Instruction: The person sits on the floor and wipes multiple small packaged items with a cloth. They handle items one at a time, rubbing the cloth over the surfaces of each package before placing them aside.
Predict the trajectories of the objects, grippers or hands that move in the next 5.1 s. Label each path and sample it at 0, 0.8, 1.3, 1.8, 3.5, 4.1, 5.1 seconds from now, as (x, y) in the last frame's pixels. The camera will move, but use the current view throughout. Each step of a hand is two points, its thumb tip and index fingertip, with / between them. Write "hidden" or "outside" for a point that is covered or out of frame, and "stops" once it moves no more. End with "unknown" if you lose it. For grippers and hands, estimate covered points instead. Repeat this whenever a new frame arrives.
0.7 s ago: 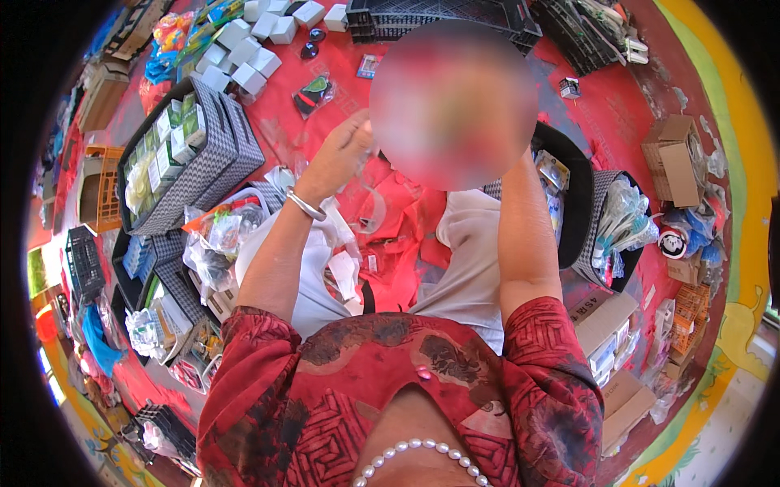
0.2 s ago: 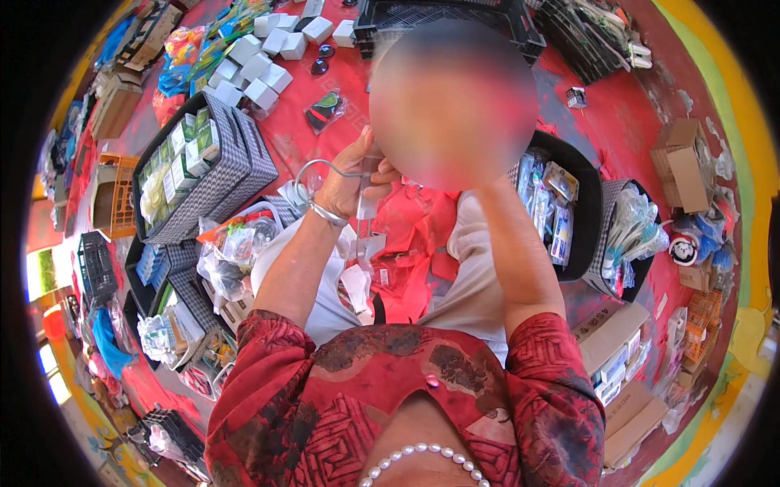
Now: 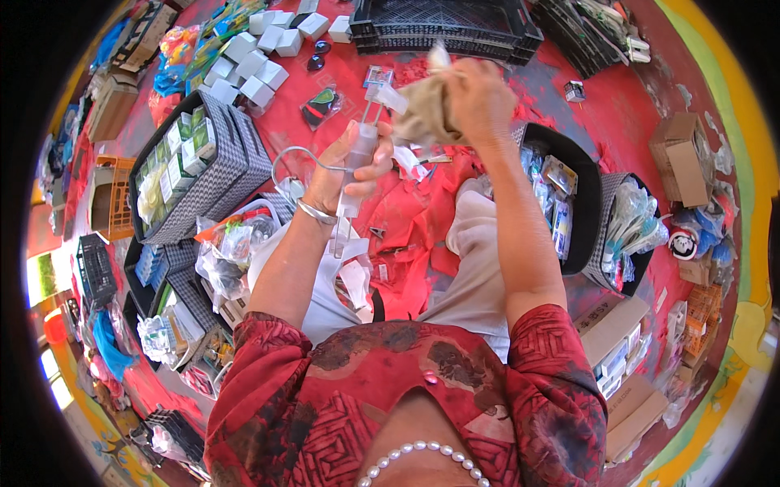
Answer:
beige cloth: (424, 110) (424, 150) (447, 122) (405, 89) (619, 158) (638, 184) (623, 207)
clear plastic clip hanger with metal hook: (360, 156) (371, 159) (366, 143) (392, 152) (239, 262) (193, 234) hidden
left hand: (349, 120)/(385, 128) (363, 127)/(399, 125) (353, 118)/(386, 111) (373, 110)/(403, 107) (252, 260)/(241, 260) (197, 237)/(193, 246) (258, 236)/(246, 238)
right hand: (443, 74)/(451, 69) (417, 87)/(411, 99) (471, 45)/(453, 72) (410, 83)/(420, 56) (579, 258)/(577, 245) (662, 185)/(655, 171) (677, 194)/(667, 176)

